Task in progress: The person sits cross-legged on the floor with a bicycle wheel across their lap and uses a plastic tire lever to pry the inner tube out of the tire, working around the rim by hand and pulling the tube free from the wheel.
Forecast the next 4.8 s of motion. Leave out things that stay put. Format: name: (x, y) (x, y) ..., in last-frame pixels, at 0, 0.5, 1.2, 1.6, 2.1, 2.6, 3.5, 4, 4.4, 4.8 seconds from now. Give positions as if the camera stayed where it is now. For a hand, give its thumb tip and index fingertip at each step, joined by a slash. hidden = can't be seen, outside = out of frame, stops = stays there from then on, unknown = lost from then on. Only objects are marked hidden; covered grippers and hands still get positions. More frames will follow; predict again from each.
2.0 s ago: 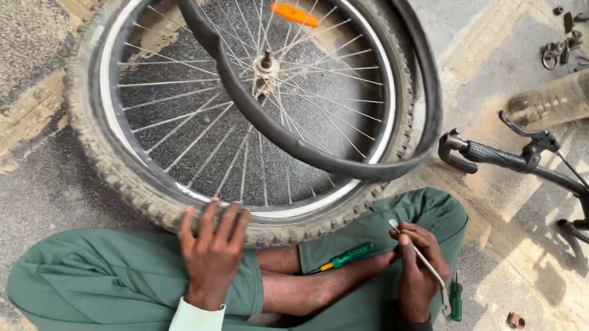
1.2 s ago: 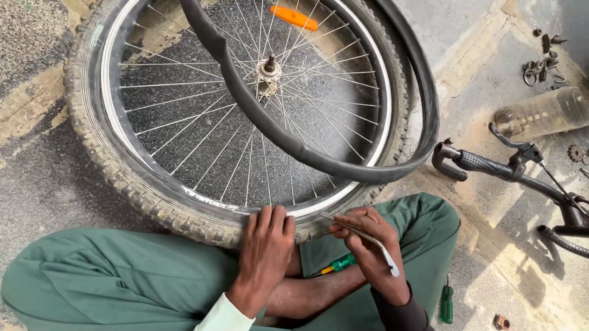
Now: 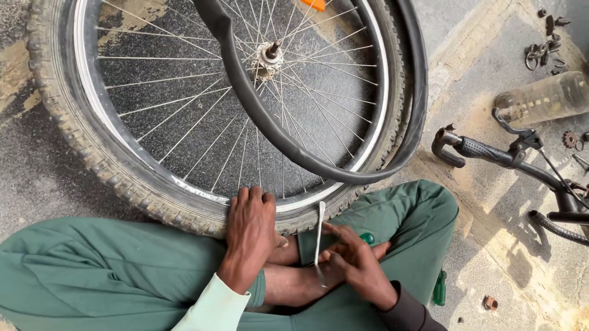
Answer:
metal tire lever: (318, 239) (328, 238) (333, 212) (321, 217) (316, 192) (350, 160) (334, 223) (321, 225) (325, 215) (326, 220)
left hand: (283, 243)/(268, 202) (280, 235)/(266, 202) (305, 240)/(289, 197) (302, 237)/(286, 198) (300, 238)/(285, 199) (266, 217)/(270, 200) (289, 229)/(298, 192) (283, 237)/(289, 195) (287, 238)/(291, 195) (308, 225)/(288, 208)
right hand: (330, 259)/(325, 225) (322, 251)/(325, 225) (339, 218)/(337, 209) (324, 226)/(325, 224) (302, 165)/(308, 170) (362, 164)/(361, 166) (337, 241)/(337, 228) (333, 257)/(327, 230) (335, 236)/(328, 222) (338, 238)/(332, 227)

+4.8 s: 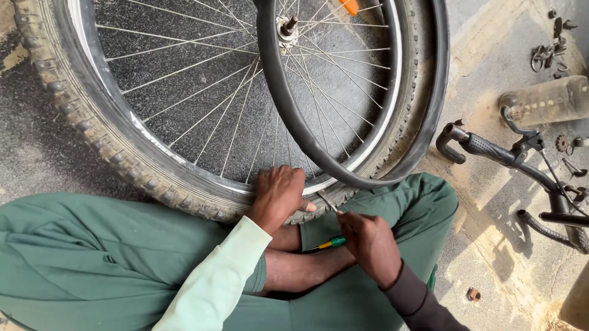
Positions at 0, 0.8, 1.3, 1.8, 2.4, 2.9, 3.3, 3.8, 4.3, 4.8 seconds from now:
bicycle wheel with knobby tire: (286, 31) (290, 28) (289, 30) (291, 39) (313, 61) (299, 61) (305, 50) (284, 43) stops
black rubber inner tube: (315, 151) (315, 151) (315, 151) (335, 125) (336, 138) stops
metal tire lever: (333, 207) (340, 156) (328, 215) (314, 216) (289, 185) (319, 228) (334, 235) (325, 225) (328, 212) (331, 192)
left hand: (313, 211)/(293, 192) (312, 229)/(299, 183) (267, 198)/(268, 186) (331, 161)/(356, 127) (284, 246)/(277, 208) (255, 250)/(259, 217) (267, 252)/(273, 200) (288, 235)/(287, 188) (281, 233)/(286, 189) (279, 236)/(285, 189)
right hand: (343, 226)/(339, 215) (314, 89)/(323, 106) (335, 229)/(358, 228) (317, 222)/(331, 203) (257, 149)/(287, 153) (318, 244)/(337, 229) (339, 263)/(342, 245) (329, 249)/(329, 234) (328, 194)/(336, 195) (332, 129)/(340, 152)

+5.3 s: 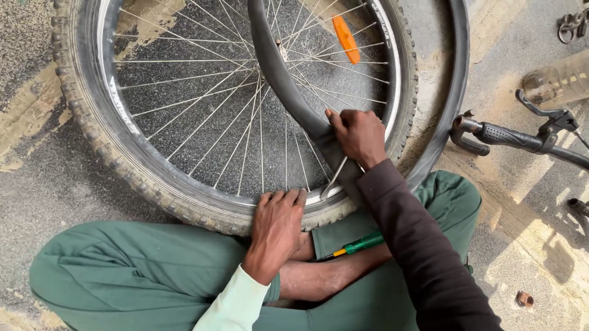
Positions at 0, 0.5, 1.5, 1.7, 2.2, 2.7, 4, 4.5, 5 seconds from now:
bicycle wheel with knobby tire: (274, 55) (284, 51) (279, 58) (282, 55) (269, 51) (265, 56) (273, 52) (263, 55) (262, 67)
metal tire lever: (341, 167) (403, 257) (386, 291) (383, 236) (345, 220) (329, 222) (343, 205) (305, 223) (350, 214)
left hand: (302, 236)/(301, 192) (310, 232)/(307, 166) (349, 229)/(333, 177) (331, 232)/(326, 179) (291, 240)/(296, 187) (305, 238)/(296, 198) (277, 214)/(291, 189) (247, 241)/(261, 194) (302, 236)/(296, 187)
right hand: (328, 111)/(339, 128) (455, 217)/(436, 246) (400, 303)/(395, 284) (382, 261)/(385, 242) (351, 242)/(352, 223) (338, 238)/(335, 226) (378, 162)/(373, 177) (309, 241)/(314, 225) (357, 227)/(357, 214)

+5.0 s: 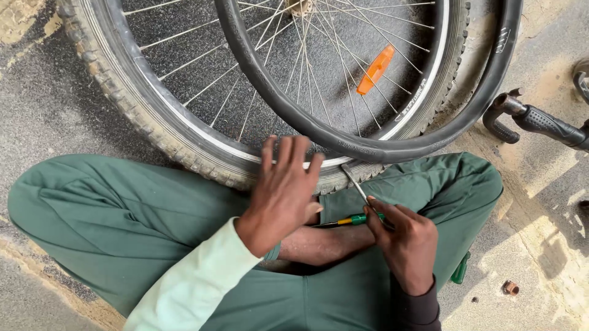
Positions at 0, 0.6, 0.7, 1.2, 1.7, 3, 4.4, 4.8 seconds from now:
bicycle wheel with knobby tire: (299, 5) (301, 9) (302, 10) outside outside (293, 36) (313, 6) outside
black rubber inner tube: (294, 115) (294, 115) (294, 115) (294, 115) (293, 132) (331, 90) stops
metal tire lever: (364, 195) (345, 195) (348, 188) (373, 131) (393, 267) (348, 196) (314, 175) (352, 199)
left hand: (308, 209)/(311, 156) (312, 191)/(321, 164) (311, 194)/(320, 162) (290, 187)/(305, 163) (346, 199)/(364, 162) (327, 207)/(323, 162) (256, 197)/(279, 162) (295, 204)/(272, 148)
right hand: (368, 209)/(372, 196) (332, 217)/(335, 205) (340, 199)/(358, 192) (413, 72)/(406, 97) (444, 258)/(431, 273) (353, 214)/(352, 201) (326, 164)/(341, 161) (365, 206)/(367, 197)

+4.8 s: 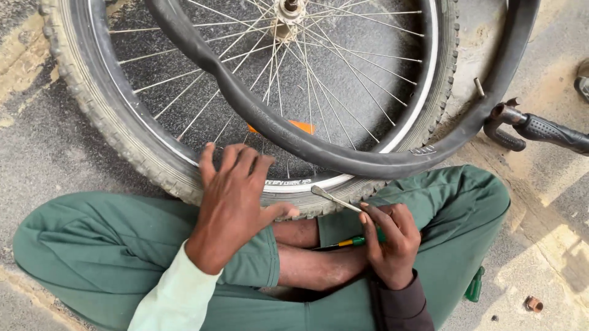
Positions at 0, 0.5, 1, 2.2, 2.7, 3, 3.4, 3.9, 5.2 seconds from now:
bicycle wheel with knobby tire: (289, 11) (305, 21) (305, 21) (305, 21) (305, 21) (305, 21) (305, 21) (305, 21) (309, 39)
black rubber inner tube: (262, 121) (297, 111) (296, 118) (321, 34) (327, 25) (328, 26) (324, 34) (309, 42) (266, 115)
metal tire lever: (350, 207) (350, 212) (351, 220) (368, 243) (367, 203) (366, 167) (344, 156) (377, 194) (353, 176)
left hand: (292, 213)/(268, 158) (293, 167)/(291, 119) (291, 155)/(289, 131) (290, 85)/(316, 53) (300, 83)/(316, 54) (297, 85)/(314, 53) (287, 84)/(300, 54) (301, 102)/(308, 49) (325, 181)/(336, 174)
right hand: (363, 213)/(364, 204) (361, 228)/(360, 216) (359, 231)/(357, 221) (373, 258)/(377, 249) unknown

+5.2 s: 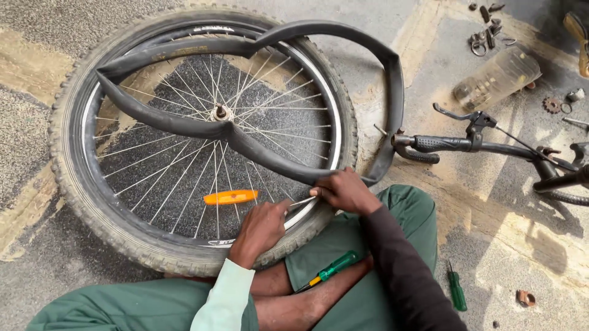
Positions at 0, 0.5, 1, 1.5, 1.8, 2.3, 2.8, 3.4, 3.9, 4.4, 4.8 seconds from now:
bicycle wheel with knobby tire: (221, 116) (209, 106) (204, 105) (203, 105) (203, 102) (208, 108) (208, 108) (208, 108) (216, 126) (215, 117) (207, 111)
black rubber inner tube: (232, 132) (232, 132) (232, 132) (232, 132) (232, 132) (192, 169) (191, 172) (234, 165) (149, 240) (149, 240) (183, 176)
metal tire lever: (304, 201) (318, 230) (292, 236) (280, 232) (275, 221) (266, 200) (256, 178) (309, 215) (348, 217) (313, 237) (310, 242)
left hand: (279, 213)/(288, 205) (263, 225)/(250, 221) (261, 233)/(238, 226) (260, 232)/(240, 220) (261, 232)/(240, 219) (249, 197)/(234, 175) (246, 176)/(238, 172) (223, 151)/(208, 141) (298, 262)/(286, 209) (248, 285)/(247, 222) (278, 178)/(264, 148)
right hand: (314, 195)/(321, 195) (329, 235)/(319, 223) (304, 253)/(298, 238) (294, 252)/(284, 235) (246, 177)/(257, 175) (221, 143)/(225, 151) (250, 208)/(249, 190) (301, 208)/(294, 206) (345, 213)/(344, 205) (322, 237)/(326, 228) (313, 253)/(316, 245)

